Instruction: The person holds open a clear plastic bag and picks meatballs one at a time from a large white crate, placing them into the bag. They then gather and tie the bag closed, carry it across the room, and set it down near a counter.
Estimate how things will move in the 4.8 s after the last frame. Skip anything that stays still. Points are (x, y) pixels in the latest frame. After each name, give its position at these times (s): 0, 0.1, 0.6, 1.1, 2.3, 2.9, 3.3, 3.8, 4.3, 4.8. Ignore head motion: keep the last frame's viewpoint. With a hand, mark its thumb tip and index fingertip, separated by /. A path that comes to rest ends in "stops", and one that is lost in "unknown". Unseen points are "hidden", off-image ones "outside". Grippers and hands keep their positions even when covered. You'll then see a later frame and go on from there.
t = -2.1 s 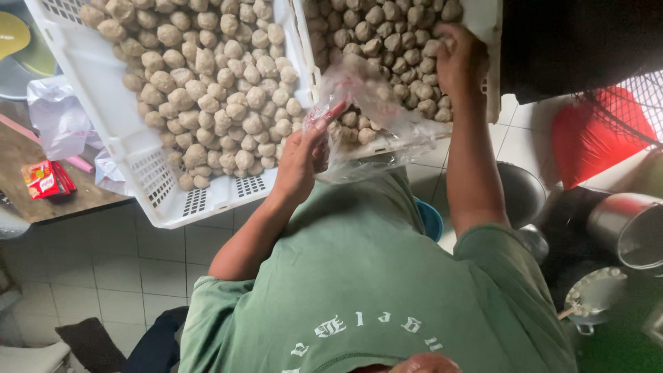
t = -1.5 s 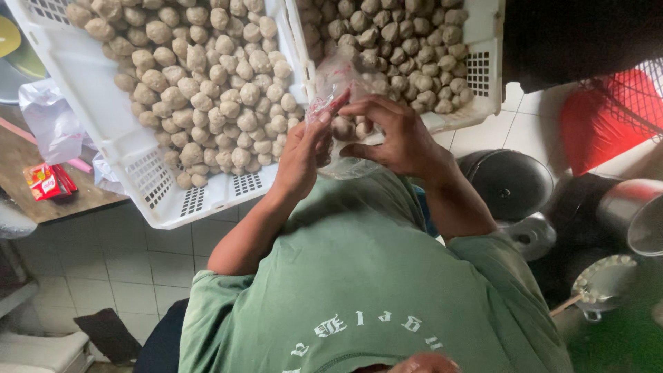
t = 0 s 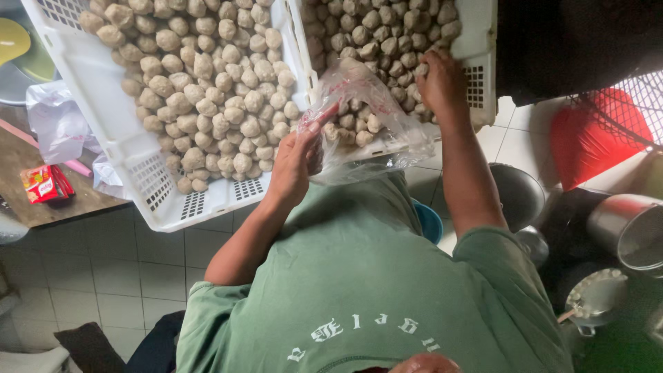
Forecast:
clear plastic bag: (365, 122) (364, 123) (354, 126) (358, 125) (361, 123) (355, 126) (361, 127) (353, 128) (363, 125) (349, 123)
left hand: (314, 126)/(315, 147) (314, 130)/(332, 114) (313, 129)/(333, 111) (320, 127)/(330, 140) (313, 132)/(333, 118) (317, 129)/(336, 112) (319, 130)/(340, 113) (323, 129)/(344, 112) (321, 130)/(342, 113) (318, 120)/(315, 149)
right hand: (417, 75)/(424, 57) (418, 72)/(430, 59) (393, 93)/(387, 86) (439, 79)/(452, 66) (452, 80)/(454, 60) (424, 50)/(427, 49) (420, 96)/(430, 87) (382, 128)/(376, 109) (434, 82)/(434, 72) (368, 122)/(363, 108)

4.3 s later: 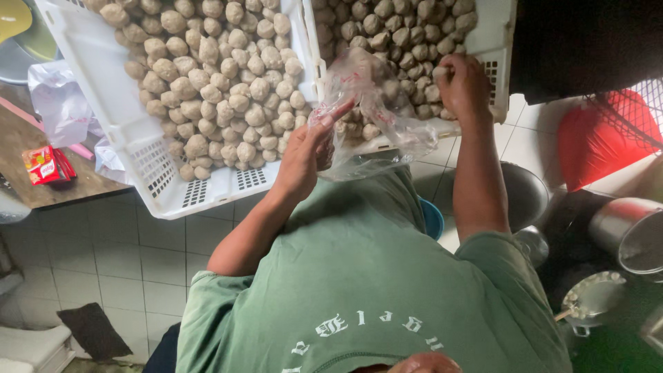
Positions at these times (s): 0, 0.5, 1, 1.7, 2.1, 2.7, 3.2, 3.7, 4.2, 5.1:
clear plastic bag: (370, 117) (355, 114) (372, 114) (363, 121) (367, 116) (370, 117) (365, 118) (367, 118) (381, 113) (367, 117)
meatball: hidden hidden hidden hidden hidden hidden (446, 66) (424, 104) hidden hidden
left hand: (327, 121)/(348, 104) (324, 111)/(319, 140) (323, 114)/(344, 95) (316, 126)/(337, 106) (320, 121)/(338, 100) (339, 120)/(359, 99) (319, 121)/(337, 98) (327, 121)/(335, 140) (326, 125)/(345, 105) (334, 125)/(354, 105)
right hand: (443, 76)/(444, 66) (375, 115)/(370, 100) (435, 86)/(441, 70) (433, 78)/(437, 73) (421, 90)/(431, 79) (410, 104)/(399, 103) (435, 73)/(453, 58) (435, 103)/(414, 97) (432, 105)/(424, 95) (416, 119)/(429, 90)

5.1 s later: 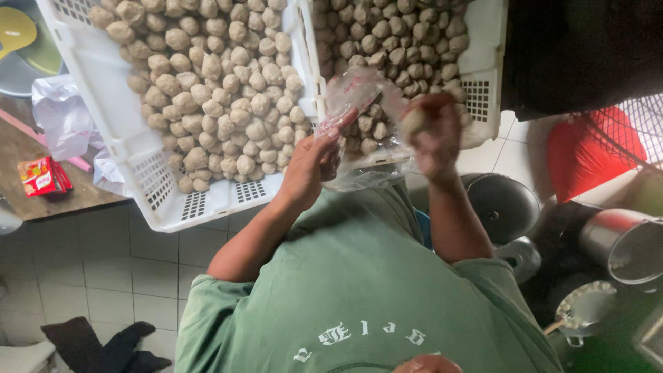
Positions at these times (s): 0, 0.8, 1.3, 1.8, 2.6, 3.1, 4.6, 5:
meatball: hidden (423, 56) (421, 93) hidden hidden hidden hidden hidden
meatball: hidden hidden hidden hidden (413, 71) (361, 135) hidden hidden
left hand: (333, 134)/(352, 114) (318, 133)/(312, 154) (325, 131)/(321, 152) (319, 128)/(313, 150) (323, 130)/(317, 150) (329, 137)/(347, 122) (319, 133)/(323, 148) (319, 136)/(314, 159)
right hand: (412, 129)/(425, 101) (411, 62)/(428, 47) (427, 94)/(432, 76) (406, 64)/(421, 53) (409, 80)/(421, 60) (376, 157)/(380, 133) outside (418, 32)/(412, 53)

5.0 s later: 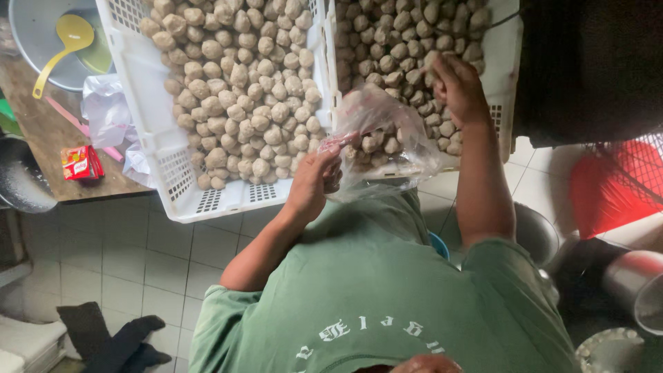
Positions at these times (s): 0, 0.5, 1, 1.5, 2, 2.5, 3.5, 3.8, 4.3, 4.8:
clear plastic bag: (381, 140) (373, 144) (383, 142) (368, 145) (382, 144) (372, 147) (371, 144) (386, 146) (386, 145) (374, 145)
meatball: hidden hidden hidden hidden (425, 30) (391, 170) hidden hidden hidden hidden
left hand: (335, 147)/(328, 168) (328, 150)/(345, 137) (325, 155)/(337, 150) (334, 153)/(353, 138) (329, 154)/(346, 148) (349, 162)/(367, 146) (337, 155)/(354, 136) (327, 156)/(341, 133) (330, 160)/(343, 140) (314, 152)/(327, 128)
right hand: (439, 55)/(432, 74) (402, 93)/(398, 94) (418, 11)/(429, 3) (393, 146)/(390, 128) (418, 23)/(427, 9) (400, 187)/(397, 158) (388, 165)/(392, 151) (438, 41)/(442, 30) (445, 22)/(455, 20) (400, 103)/(389, 93)

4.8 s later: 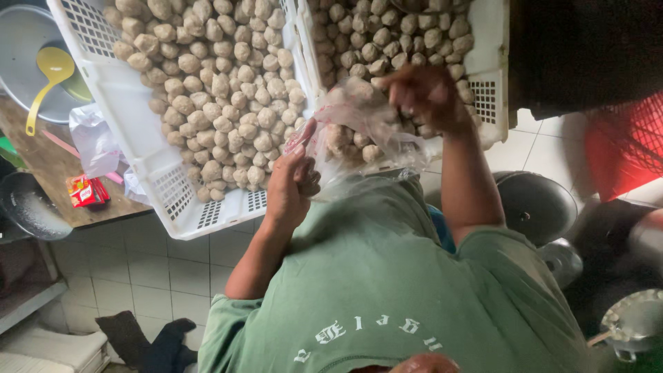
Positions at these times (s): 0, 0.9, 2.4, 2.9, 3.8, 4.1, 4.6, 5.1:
meatball: hidden hidden hidden hidden hidden outside (399, 82) hidden
left hand: (302, 152)/(313, 125) (320, 153)/(335, 134) (322, 162)/(336, 141) (323, 165)/(328, 173) (310, 156)/(323, 132) (312, 159)/(326, 136) (316, 154)/(323, 170) (307, 158)/(319, 140)
right hand: (385, 89)/(372, 80) (445, 65)/(438, 65) (391, 52)/(390, 52) outside (379, 100)/(367, 85) outside (416, 80)/(407, 89) (417, 10)/outside

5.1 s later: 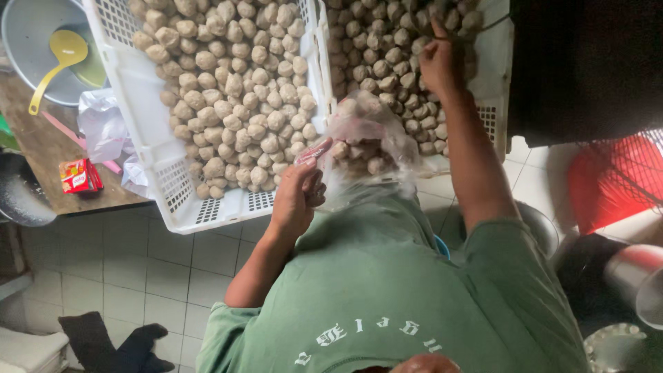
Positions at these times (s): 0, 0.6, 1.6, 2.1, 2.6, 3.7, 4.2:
clear plastic bag: (368, 147) (369, 145) (386, 135) (397, 142) (398, 147) (396, 149) (389, 148)
left hand: (312, 164)/(325, 148) (317, 164)/(330, 152) (337, 115)/(360, 89) (349, 133)/(363, 110) (345, 177)/(344, 182) (340, 161)/(364, 152) (337, 167)/(362, 154)
right hand: (425, 37)/(431, 15) (429, 38)/(432, 61) (439, 181)/(457, 172) (461, 184)/(475, 188) (418, 25)/outside (419, 95)/(410, 91) (396, 7)/(407, 20)

